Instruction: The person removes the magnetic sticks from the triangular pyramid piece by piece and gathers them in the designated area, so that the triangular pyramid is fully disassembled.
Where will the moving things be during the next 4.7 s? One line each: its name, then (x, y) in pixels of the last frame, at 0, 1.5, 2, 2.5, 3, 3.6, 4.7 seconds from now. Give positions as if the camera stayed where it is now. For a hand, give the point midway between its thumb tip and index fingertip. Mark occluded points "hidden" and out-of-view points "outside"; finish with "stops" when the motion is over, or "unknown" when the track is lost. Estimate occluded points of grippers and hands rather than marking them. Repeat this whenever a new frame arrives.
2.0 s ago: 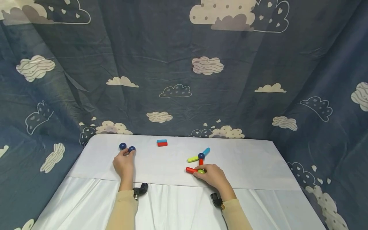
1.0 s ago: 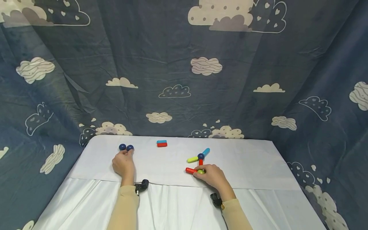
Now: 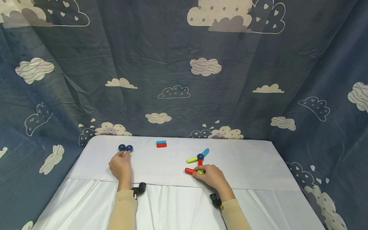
red magnetic stick: (190, 171) (184, 172) (184, 173) (185, 173) (177, 166) (163, 152) (161, 148)
green ball: (200, 172) (194, 175) (194, 173) stops
yellow magnetic stick: (191, 160) (189, 160) (193, 159) (196, 158) (197, 158) stops
light blue magnetic stick: (205, 152) (205, 155) (210, 159) (213, 159) (214, 159) (217, 163) (218, 164)
dark blue ball: (200, 157) (198, 159) (203, 160) (205, 159) (206, 160) (208, 162) (208, 162)
left hand: (133, 150) (188, 170) (188, 172) (188, 172) (181, 165) (167, 152) (164, 146)

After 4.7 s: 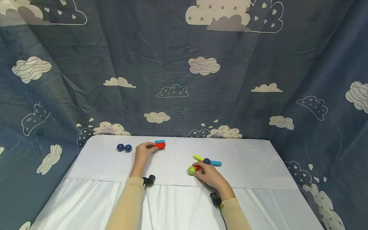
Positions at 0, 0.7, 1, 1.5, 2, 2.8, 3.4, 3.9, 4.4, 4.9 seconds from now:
green ball: (191, 171) (191, 171) (191, 170) (192, 170) (189, 171) (185, 170) (186, 171) (171, 160) (149, 151) (124, 146)
light blue magnetic stick: (216, 164) (216, 164) (216, 163) (216, 164) (216, 168) (216, 172) stops
left hand: (162, 145) (162, 146) (162, 146) (179, 157) (193, 167) (193, 169) (193, 170) (178, 158) (156, 150) (130, 144)

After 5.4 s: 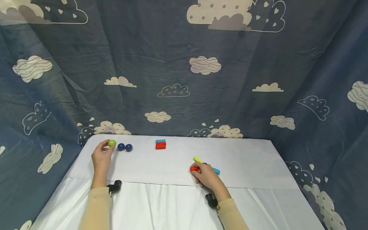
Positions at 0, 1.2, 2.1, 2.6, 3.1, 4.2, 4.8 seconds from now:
yellow magnetic stick: (198, 160) (198, 160) (198, 160) (196, 160) (191, 163) (179, 168) (183, 172)
light blue magnetic stick: (216, 171) (216, 171) (216, 171) (215, 169) (210, 169) (198, 168) (196, 161)
dark blue ball: (205, 164) (205, 164) (205, 164) (204, 163) (200, 165) hidden (191, 168)
red magnetic stick: (195, 169) (195, 169) (195, 169) (194, 169) (191, 172) (184, 178) (192, 179)
left hand: (117, 142) (118, 147) (118, 141) (145, 142) (177, 154) (184, 166) (188, 171)
right hand: (196, 170) (196, 170) (196, 170) (196, 171) (192, 174) (185, 175) (195, 166)

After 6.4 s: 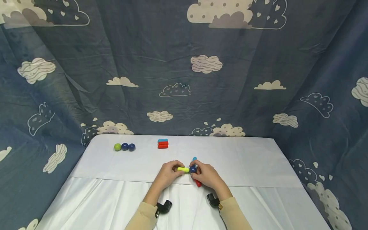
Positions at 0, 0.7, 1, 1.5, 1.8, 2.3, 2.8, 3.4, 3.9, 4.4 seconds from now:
yellow magnetic stick: (183, 169) (183, 167) (178, 160) (165, 146) (163, 145) (163, 149) stops
light blue magnetic stick: (195, 160) (195, 160) (195, 160) (195, 160) (195, 160) (195, 160) (195, 160) (189, 160) (181, 165) (180, 168)
red magnetic stick: (198, 182) (199, 182) (199, 182) (199, 183) (198, 183) (199, 183) (199, 183) (197, 179) (196, 171) (197, 170)
left hand: (189, 169) (189, 166) (182, 160) (170, 145) (167, 143) (166, 147) (166, 148) (181, 158) (187, 162) (187, 167)

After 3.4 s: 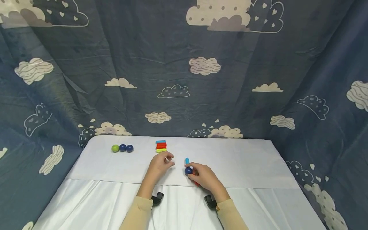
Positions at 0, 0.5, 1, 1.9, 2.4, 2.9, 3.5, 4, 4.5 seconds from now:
light blue magnetic stick: (187, 162) (179, 167) (178, 169) (172, 161) (162, 154) stops
red magnetic stick: (195, 181) (194, 172) stops
left hand: (179, 159) (185, 163) (185, 168) (178, 160) (167, 153) (165, 153) (164, 152) (185, 166) (193, 171)

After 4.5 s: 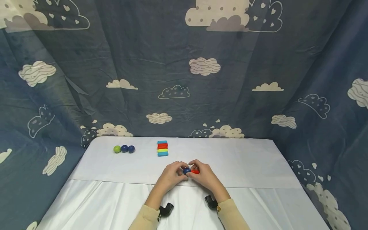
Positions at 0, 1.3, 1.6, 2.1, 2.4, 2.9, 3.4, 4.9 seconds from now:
dark blue ball: (187, 171) (172, 163) (155, 155) (129, 154) (124, 153) stops
red magnetic stick: (195, 171) (192, 167) (192, 167) (192, 167) (192, 167) (192, 167) (192, 167) (183, 167)
left hand: (194, 171) (178, 162) (162, 154) (135, 154) (130, 154) (129, 154) (128, 154) (183, 165)

